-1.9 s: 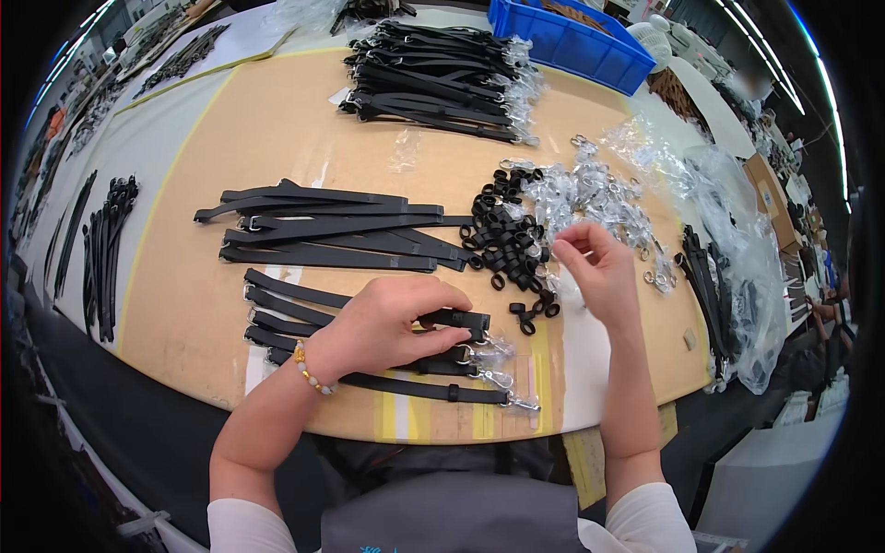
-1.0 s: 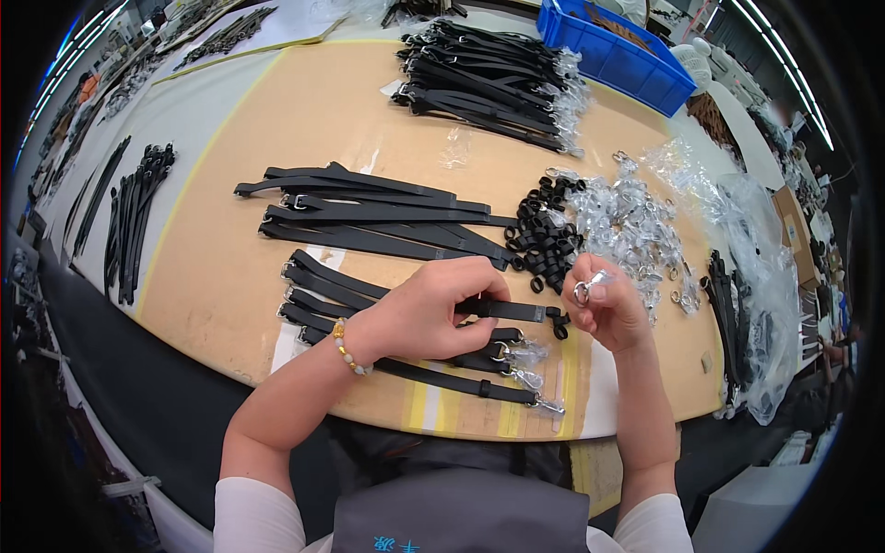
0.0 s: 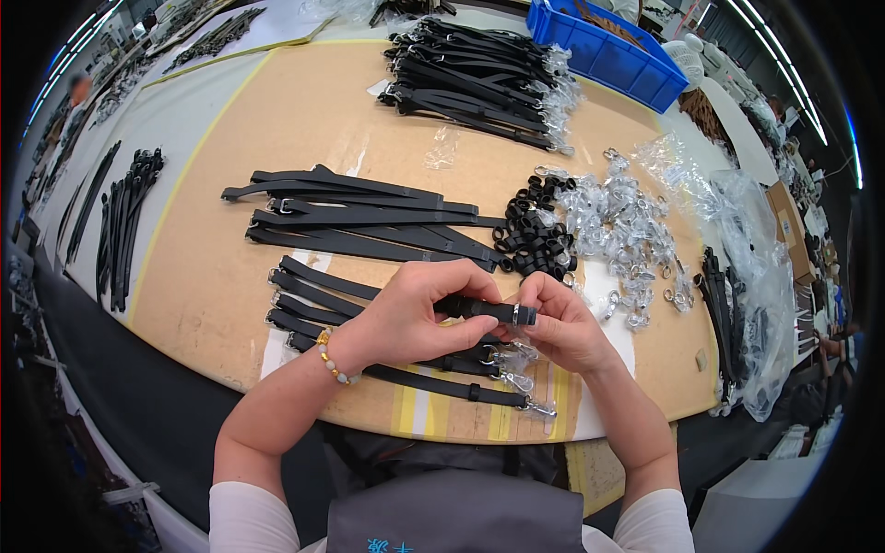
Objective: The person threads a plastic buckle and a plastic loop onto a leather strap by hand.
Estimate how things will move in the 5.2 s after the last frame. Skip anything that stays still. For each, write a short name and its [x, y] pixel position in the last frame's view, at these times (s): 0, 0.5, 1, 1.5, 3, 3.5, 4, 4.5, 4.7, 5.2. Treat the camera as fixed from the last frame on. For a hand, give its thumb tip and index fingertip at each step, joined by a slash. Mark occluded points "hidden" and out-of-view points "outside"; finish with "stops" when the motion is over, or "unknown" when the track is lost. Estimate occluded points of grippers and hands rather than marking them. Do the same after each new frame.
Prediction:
black leather strap: [376, 293] [379, 300] [387, 304] [382, 311] [382, 308] [384, 314] [420, 324] stops
black leather strap: [353, 246] [353, 246] [353, 246] [353, 246] [353, 246] [353, 246] [346, 245] [352, 256] [355, 261] [361, 274]
plastic-wrapped silver clasp: [519, 315] [510, 330] [508, 333] [504, 336] [511, 333] [503, 344] [529, 350] stops
black plastic loop: hidden hidden hidden hidden hidden hidden [521, 288] [519, 290] [535, 283] [540, 277]
left hand: [491, 328]/[492, 300] [491, 341]/[493, 328] [484, 348]/[488, 323] [482, 348]/[486, 327] [478, 349]/[501, 310] [485, 355]/[467, 353] [437, 272]/[433, 260] [425, 276]/[421, 262] [433, 282]/[427, 266] [449, 285]/[442, 269]
right hand: [532, 318]/[525, 307] [525, 330]/[511, 315] [498, 334]/[497, 336] [504, 335]/[504, 341] [500, 341]/[498, 340] [495, 356]/[488, 351] [523, 295]/[526, 286] [522, 295]/[519, 283] [543, 279]/[534, 265] [554, 272]/[536, 257]

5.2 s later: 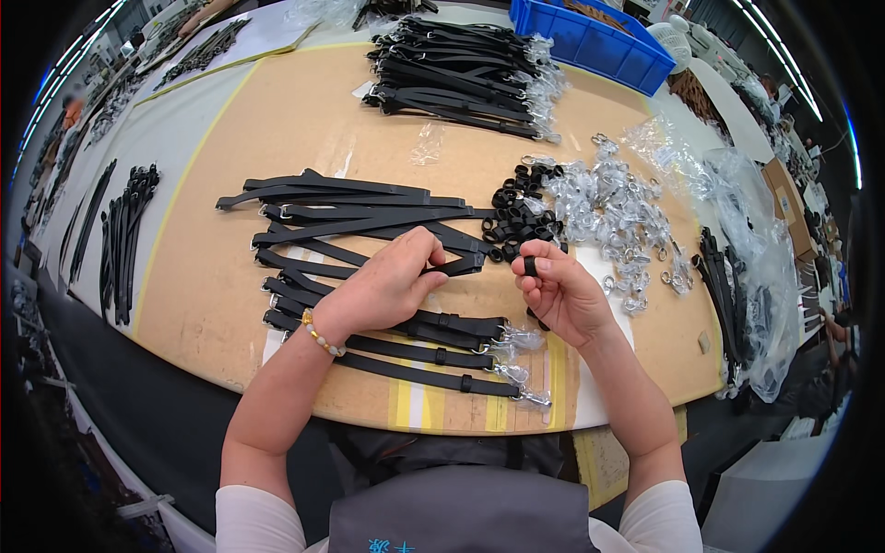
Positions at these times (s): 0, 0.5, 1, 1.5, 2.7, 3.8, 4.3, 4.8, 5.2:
black leather strap: [353, 272] [359, 275] [360, 276] [383, 275] [403, 267] [378, 278] [375, 282] [393, 262] [391, 263]
black plastic loop: [530, 265] [524, 268] [508, 279] [505, 284] [520, 263] [487, 295] hidden hidden hidden
left hand: [440, 278]/[432, 263] [447, 289]/[441, 272] [449, 290]/[447, 267] [403, 287]/[397, 265] [445, 283]/[454, 257] [470, 306]/[490, 280] [476, 313]/[481, 287] [468, 302]/[467, 280] [465, 299]/[470, 278]
right hand: [542, 260]/[524, 246] [536, 260]/[517, 247] [519, 273]/[504, 261] [508, 278]/[501, 272] [531, 258]/[517, 247] [492, 302]/[482, 272] [585, 330]/[611, 258] [556, 244]/[590, 207] [646, 243]/[652, 239]

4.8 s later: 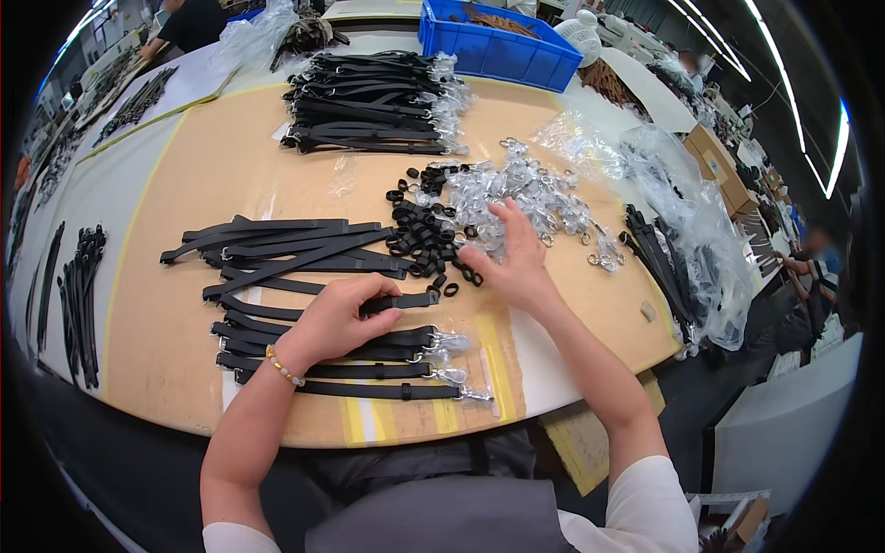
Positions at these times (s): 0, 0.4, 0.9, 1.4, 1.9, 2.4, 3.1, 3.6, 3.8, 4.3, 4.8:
black leather strap: [318, 289] [316, 289] [307, 312] [296, 304] [296, 304] [291, 307] [293, 318] [306, 326] stops
plastic-wrapped silver clasp: hidden hidden [529, 245] [520, 250] [498, 262] [422, 285] [410, 313] [422, 318] [420, 317] [418, 317] [415, 323]
pile of wrapped silver clasps: [519, 198] [516, 204] [502, 204] stops
left hand: [396, 316]/[392, 296] [392, 313]/[394, 293] [402, 317]/[406, 295] [396, 304]/[399, 282] [402, 305]/[402, 282] [389, 302]/[389, 280] [401, 327]/[402, 309] [406, 335]/[405, 312] [402, 338]/[399, 313] [400, 338]/[401, 315] [405, 337]/[410, 308]
right hand: [473, 248]/[503, 207] [567, 231]/[575, 226] [533, 247]/[530, 235] [518, 251]/[527, 244] [506, 242]/[504, 236] [431, 279]/[414, 271] [424, 307]/[411, 295] [415, 325]/[416, 324] [415, 320]/[414, 323] [412, 321]/[415, 323] [408, 328]/[419, 327]

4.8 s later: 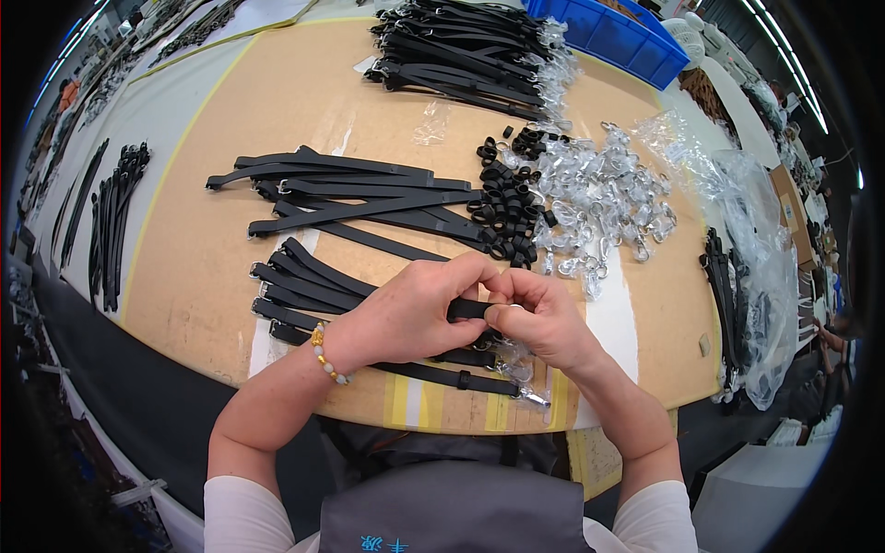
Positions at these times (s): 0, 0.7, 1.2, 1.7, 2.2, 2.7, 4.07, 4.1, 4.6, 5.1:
black leather strap: [368, 290] [354, 286] [408, 325] [401, 328] stops
black leather strap: [387, 245] [387, 245] [376, 245] [366, 244] [358, 245] [358, 246] [357, 254] [357, 254] [367, 269] [366, 275]
plastic-wrapped silver clasp: [498, 311] [501, 355] [503, 385] [489, 399] stops
black plastic loop: hidden hidden hidden [520, 275] [526, 266] [522, 263] [440, 255] [440, 256] [453, 267] hidden
plastic-wrapped silver clasp: hidden hidden hidden hidden hidden hidden [539, 256] [540, 259] [536, 267] [507, 289]
left hand: [480, 322]/[494, 292] [477, 349]/[487, 300] [451, 285]/[448, 265] [459, 276]/[449, 255] [473, 274]/[468, 254] [467, 270]/[466, 250] [476, 280]/[476, 250] [476, 280]/[475, 249] [482, 288]/[479, 258] [488, 307]/[492, 281]
right hand: [486, 312]/[497, 314] [483, 331]/[496, 346] [478, 339]/[492, 336] [524, 286]/[524, 277] [540, 267]/[526, 241] [520, 281]/[521, 244] [543, 287]/[559, 273] [541, 288]/[558, 276] [532, 288]/[540, 291] [536, 294]/[527, 274]

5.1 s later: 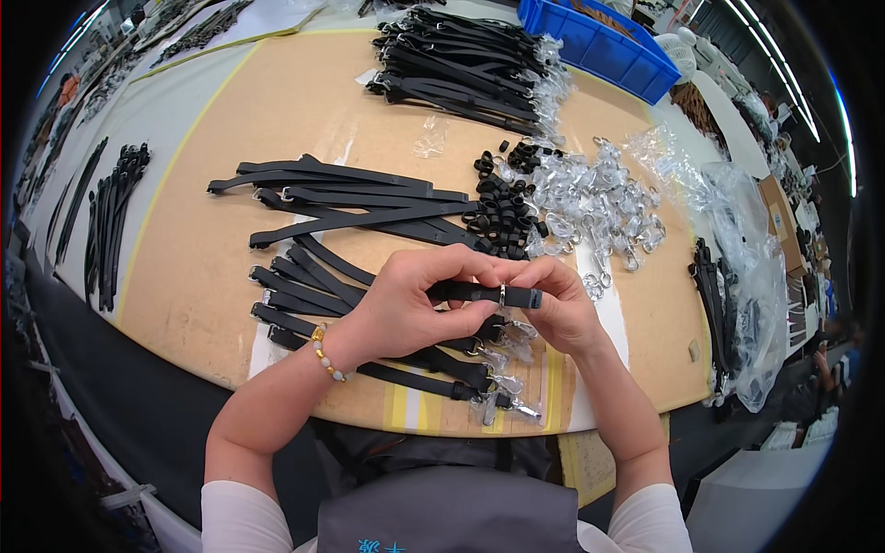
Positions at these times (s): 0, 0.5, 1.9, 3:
plastic-wrapped silver clasp: [503, 294] [502, 318] [491, 317] [492, 320]
left hand: [485, 312]/[489, 287] [482, 324]/[491, 311] [473, 329]/[480, 304] [472, 329]/[466, 321]
right hand: [530, 299]/[522, 280] [498, 324]/[488, 314] [487, 314]/[490, 318] [482, 334]/[482, 328]

